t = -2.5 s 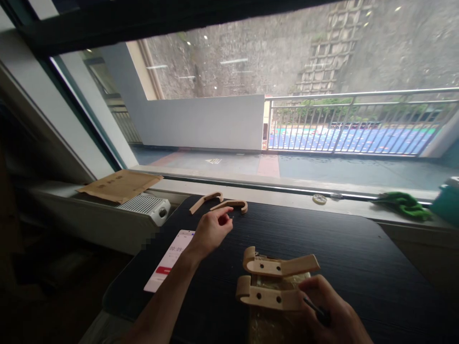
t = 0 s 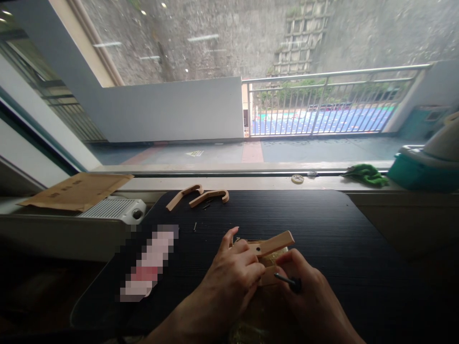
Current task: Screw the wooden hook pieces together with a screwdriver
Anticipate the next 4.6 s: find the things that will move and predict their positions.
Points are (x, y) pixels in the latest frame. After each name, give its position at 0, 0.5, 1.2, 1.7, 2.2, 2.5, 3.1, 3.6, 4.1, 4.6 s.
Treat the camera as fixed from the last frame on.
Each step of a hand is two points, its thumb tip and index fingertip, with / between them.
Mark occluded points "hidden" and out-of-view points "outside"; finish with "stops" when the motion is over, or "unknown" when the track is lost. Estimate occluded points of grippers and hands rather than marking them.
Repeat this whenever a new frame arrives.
dark-handled screwdriver: (290, 283) (291, 283) (291, 282) (291, 282) (292, 282) (292, 282) (295, 283) (291, 272) (276, 267) (272, 264)
right hand: (278, 269)/(278, 269) (279, 269)/(278, 269) (279, 269)/(280, 270) (276, 269)/(277, 269) (278, 269)/(278, 269) (278, 268)/(278, 269) (285, 280)/(283, 259) (305, 277)/(297, 287) (291, 267)/(279, 277) (280, 262)/(279, 273)

